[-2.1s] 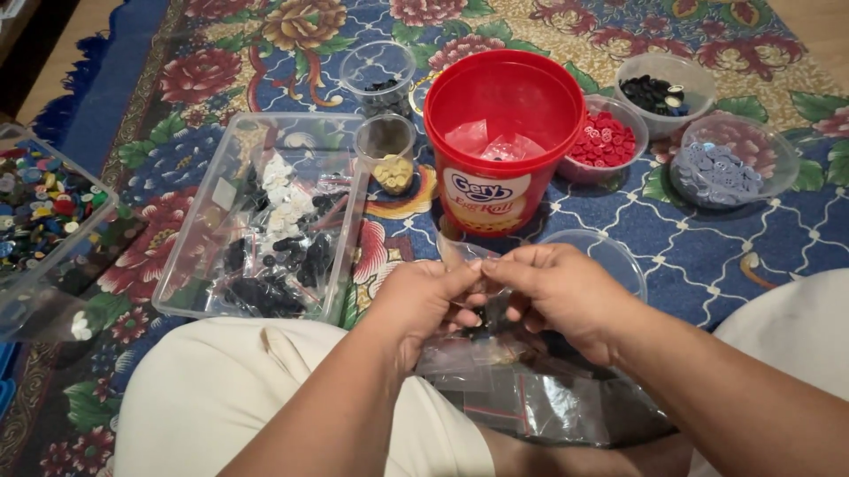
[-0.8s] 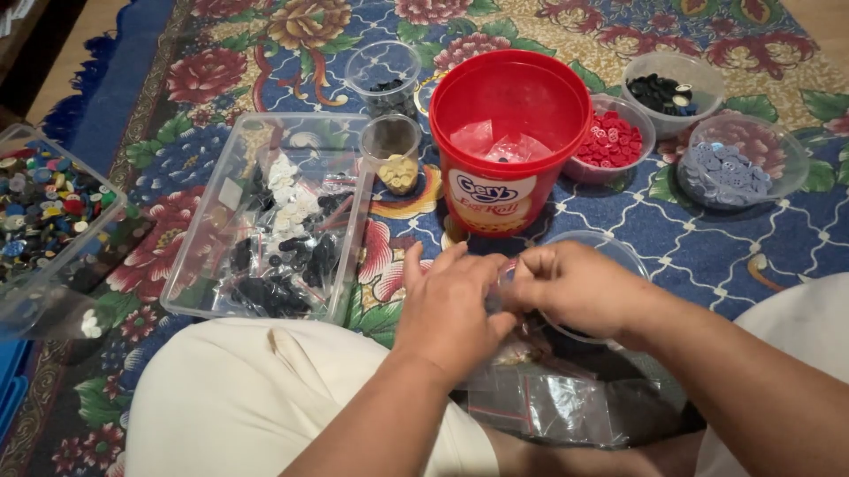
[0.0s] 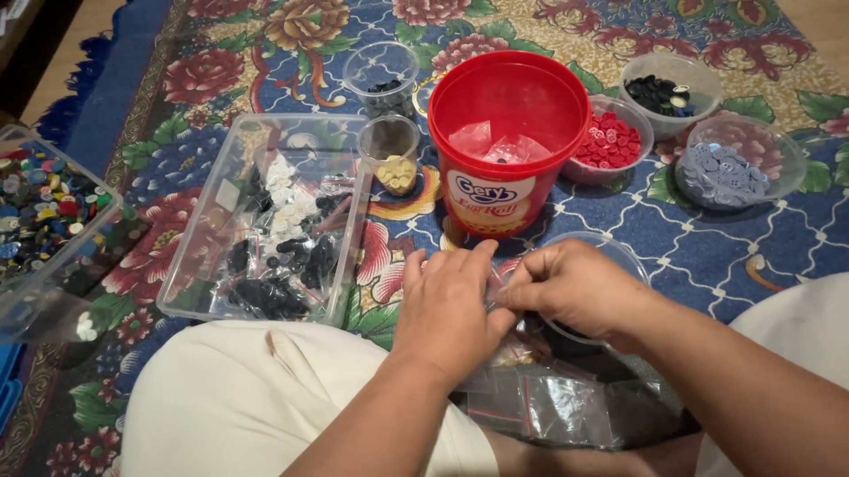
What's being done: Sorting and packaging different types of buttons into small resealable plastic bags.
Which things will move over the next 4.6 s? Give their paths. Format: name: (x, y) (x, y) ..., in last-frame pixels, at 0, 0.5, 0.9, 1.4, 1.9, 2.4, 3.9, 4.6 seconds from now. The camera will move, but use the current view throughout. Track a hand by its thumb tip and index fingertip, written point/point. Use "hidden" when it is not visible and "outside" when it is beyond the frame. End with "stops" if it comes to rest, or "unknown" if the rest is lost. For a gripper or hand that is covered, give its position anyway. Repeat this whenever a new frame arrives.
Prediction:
left hand: (503, 313)/(489, 245) (501, 318)/(497, 253) (517, 321)/(495, 241) (512, 308)/(486, 262) (503, 300)/(504, 262) (486, 306)/(478, 262) (503, 316)/(497, 266) (508, 320)/(502, 271)
right hand: (506, 301)/(508, 310) (504, 302)/(500, 308) (500, 290)/(505, 293) (510, 286)/(512, 289) (507, 288)/(516, 296) (553, 309)/(543, 300) (566, 290)/(566, 280) (550, 275)/(548, 279)

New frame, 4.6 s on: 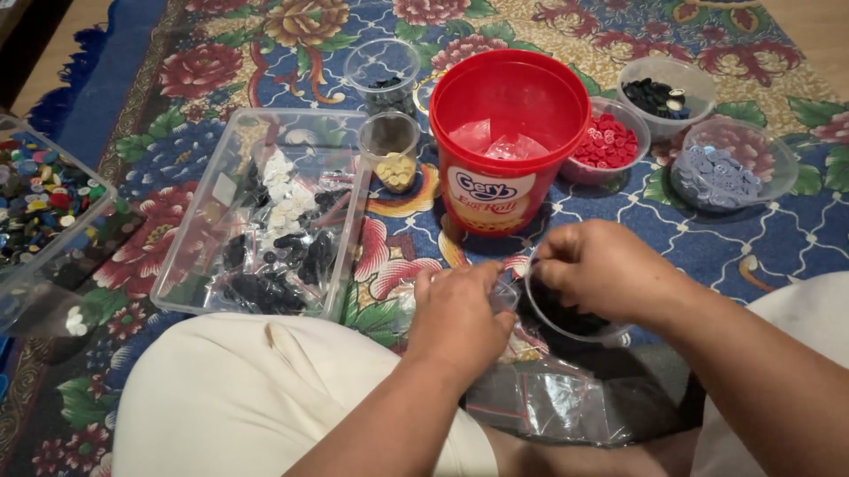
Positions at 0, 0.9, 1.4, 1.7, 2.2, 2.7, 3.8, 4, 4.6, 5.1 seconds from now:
left hand: (502, 320)/(497, 271) (508, 323)/(507, 274) (500, 319)/(502, 270) (500, 320)/(498, 268) (516, 333)/(510, 295) (513, 323)/(512, 273) (506, 325)/(502, 272) (509, 318)/(502, 267) (511, 308)/(502, 255) (521, 314)/(512, 269)
right hand: (543, 276)/(541, 280) (517, 302)/(515, 306) (547, 283)/(551, 290) (564, 292)/(569, 293) (520, 299)/(517, 296) (531, 280)/(519, 276) (553, 298)/(552, 297) (534, 272)/(531, 276) (556, 270)/(537, 270) (516, 275)/(507, 277)

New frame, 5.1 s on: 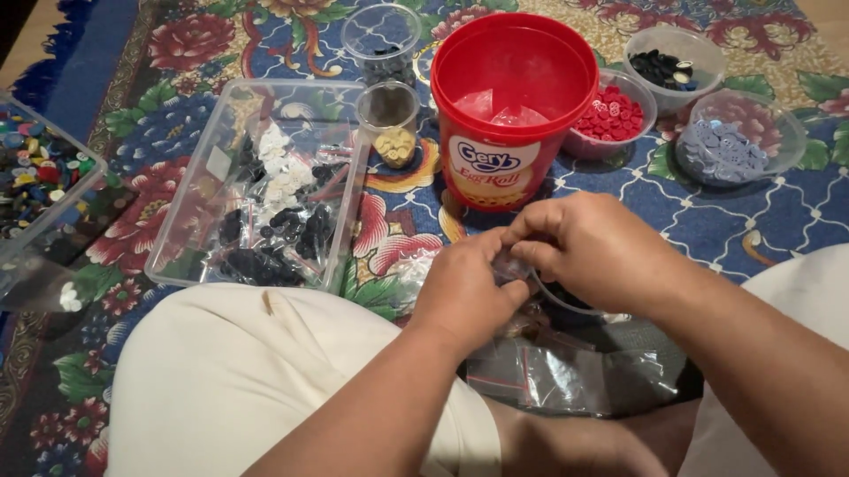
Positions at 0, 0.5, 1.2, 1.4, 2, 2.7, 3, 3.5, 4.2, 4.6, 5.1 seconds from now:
small clear resealable plastic bag: (509, 269) (508, 267) (511, 281) (510, 272) (508, 266) (511, 281) (512, 281) (514, 286) (512, 274) (508, 283) (504, 265)
left hand: (523, 290)/(513, 246) (514, 294)/(504, 242) (517, 298)/(516, 250) (515, 293)/(513, 246) (509, 290)/(504, 245) (518, 302)/(514, 247) (519, 301)/(513, 247) (522, 304)/(513, 254) (515, 299)/(506, 275) (515, 297)/(509, 270) (512, 292)/(502, 243)
right hand: (517, 251)/(508, 253) (566, 298)/(582, 293) (530, 273)/(512, 272) (527, 268)/(513, 261) (572, 285)/(580, 280) (514, 275)/(521, 276) (512, 271)/(521, 270) (511, 268)/(514, 259) (511, 252)/(498, 243) (501, 263)/(498, 251) (562, 291)/(556, 284)

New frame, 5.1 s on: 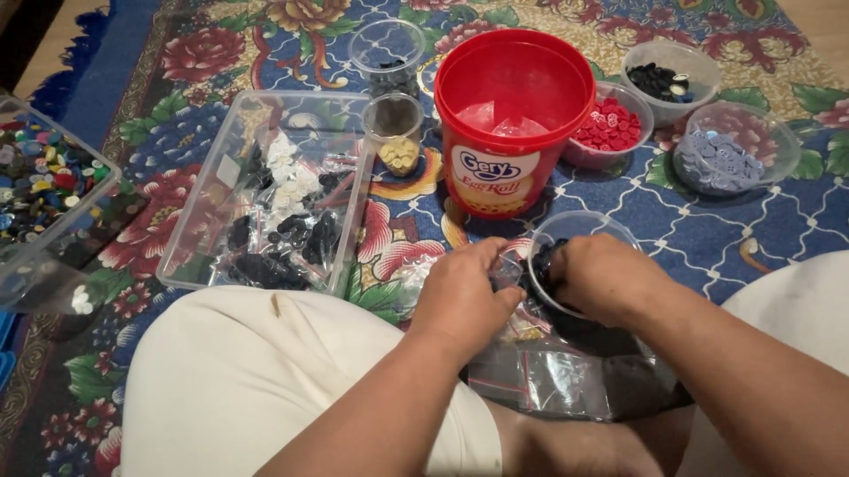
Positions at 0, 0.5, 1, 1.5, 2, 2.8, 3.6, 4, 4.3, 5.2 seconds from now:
small clear resealable plastic bag: (507, 272) (513, 293) (514, 285) stops
left hand: (514, 299)/(505, 251) (517, 307)/(515, 257) (518, 305)/(516, 261) (516, 301)/(515, 259) (513, 306)/(513, 270) (517, 305)/(510, 256) (512, 308)/(514, 266) (519, 307)/(514, 258) (520, 307)/(515, 257) (520, 309)/(515, 264)
right hand: (564, 299)/(558, 291) (517, 288)/(512, 282) (523, 271)/(511, 269) (530, 268)/(509, 265) (525, 274)/(507, 269) (556, 272)/(564, 276) (516, 276)/(517, 276) (533, 262)/(536, 252) (552, 300)/(548, 292) (530, 266)/(528, 262)

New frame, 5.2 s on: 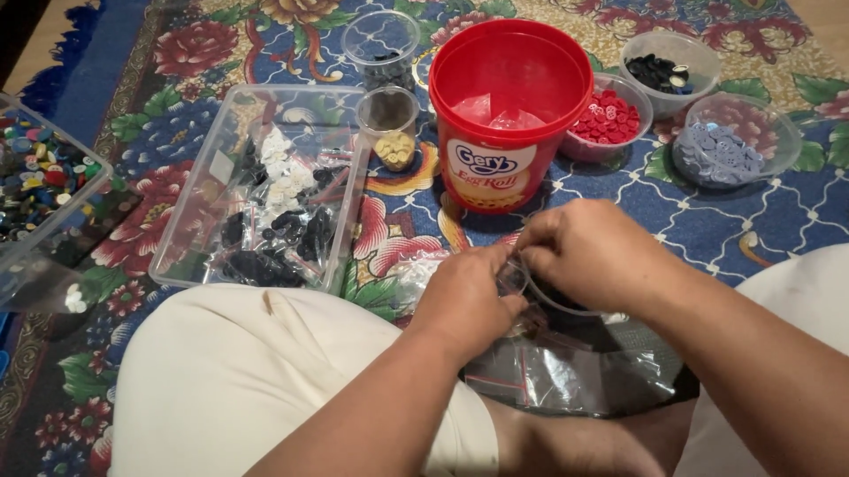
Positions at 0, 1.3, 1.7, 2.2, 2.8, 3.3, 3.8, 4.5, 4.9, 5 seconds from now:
left hand: (516, 305)/(511, 260) (516, 306)/(514, 267) (512, 304)/(510, 270) (515, 305)/(513, 257) (511, 305)/(512, 259) (513, 303)/(513, 266) (516, 307)/(511, 275) (518, 303)/(512, 278) (513, 302)/(509, 252) (513, 298)/(508, 245)
right hand: (526, 261)/(524, 257) (521, 279)/(522, 280) (514, 268)/(518, 268) (555, 292)/(552, 286) (531, 268)/(532, 272) (526, 277)/(520, 280) (514, 279)/(513, 276) (518, 275)/(511, 274) (546, 264)/(547, 259) (548, 292)/(548, 282)

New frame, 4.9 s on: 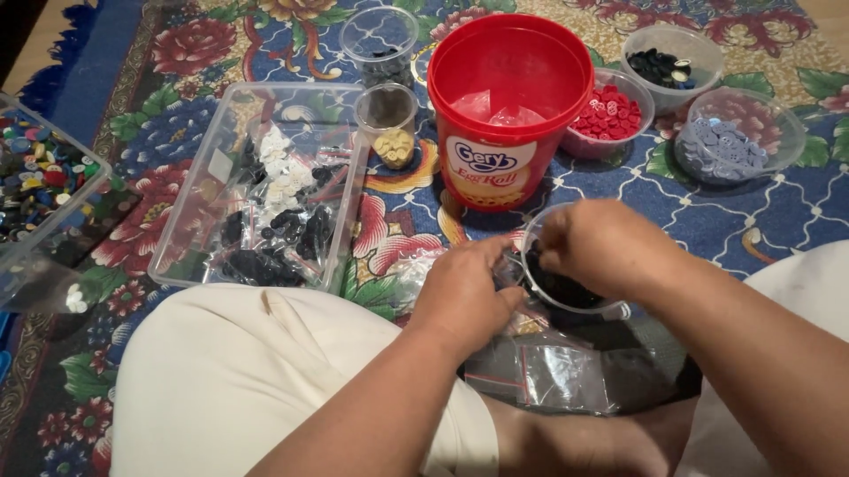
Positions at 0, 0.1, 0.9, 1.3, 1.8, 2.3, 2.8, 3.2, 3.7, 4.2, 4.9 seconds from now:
small clear resealable plastic bag: (507, 272) (507, 270) (508, 275) (507, 268) (504, 270) (513, 268) (508, 272) (506, 271) (490, 253) (442, 208) (284, 225)
left hand: (515, 301)/(510, 250) (515, 297)/(510, 243) (510, 292)/(516, 253) (502, 280)/(497, 212) (504, 261)/(512, 232) (516, 258)/(514, 252) (513, 249)/(504, 236) (512, 254)/(510, 254) (462, 218)/(467, 216) (443, 203)/(441, 214) (411, 207)/(416, 197)
right hand: (548, 262)/(549, 257) (550, 290)/(550, 280) (511, 270)/(510, 268) (504, 261)/(513, 268) (504, 249)/(503, 231) (522, 246)/(511, 240) (524, 261)/(520, 258) (532, 256)/(533, 259) (501, 272)/(508, 266) (513, 239)/(504, 225) (551, 212)/(565, 110)

